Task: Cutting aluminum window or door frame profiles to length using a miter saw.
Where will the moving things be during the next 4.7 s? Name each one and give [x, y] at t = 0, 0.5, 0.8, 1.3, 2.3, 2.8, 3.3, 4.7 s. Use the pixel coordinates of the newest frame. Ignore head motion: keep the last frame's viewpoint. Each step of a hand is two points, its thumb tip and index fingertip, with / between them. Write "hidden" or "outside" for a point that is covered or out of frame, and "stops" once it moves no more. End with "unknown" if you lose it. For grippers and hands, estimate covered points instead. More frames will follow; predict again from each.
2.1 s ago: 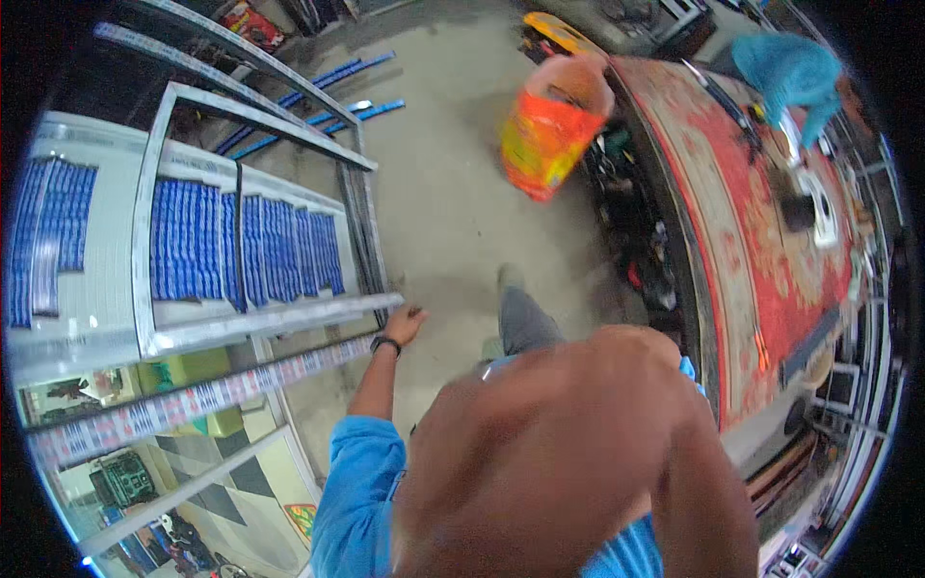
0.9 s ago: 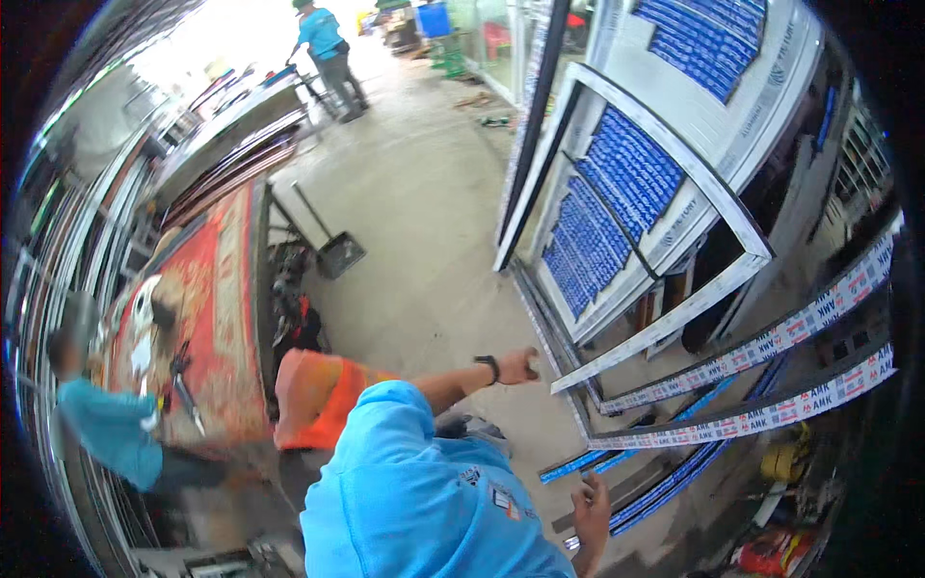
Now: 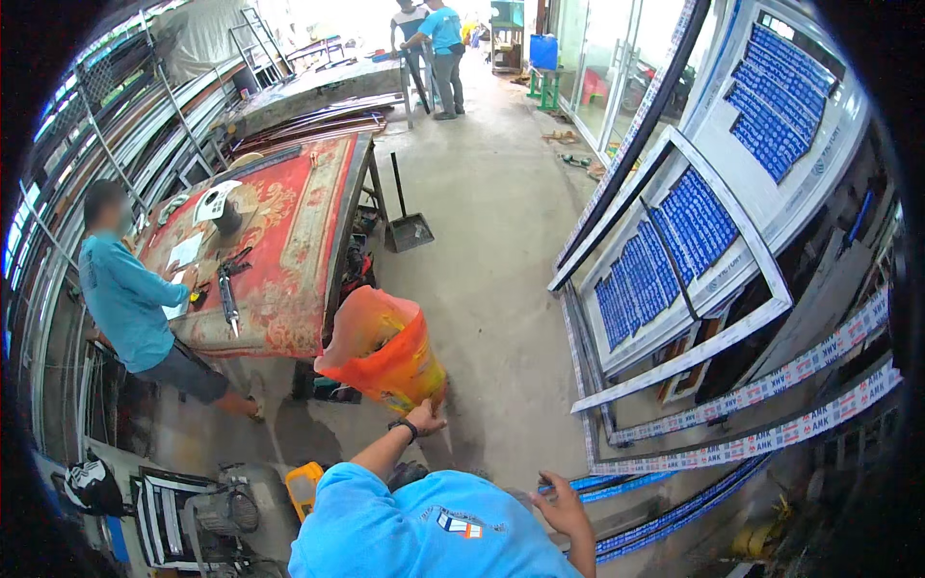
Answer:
left hand: [448, 423]/[429, 404] [460, 412]/[445, 392] [455, 420]/[443, 398] [453, 417]/[439, 397] [473, 506]/[461, 477] [441, 510]/[440, 501] [570, 518]/[568, 514] [771, 427]/[767, 421]
right hand: [531, 498]/[544, 474] [528, 505]/[546, 485] [526, 507]/[543, 486] [522, 509]/[543, 487] outside outside outside [786, 513]/[787, 513]

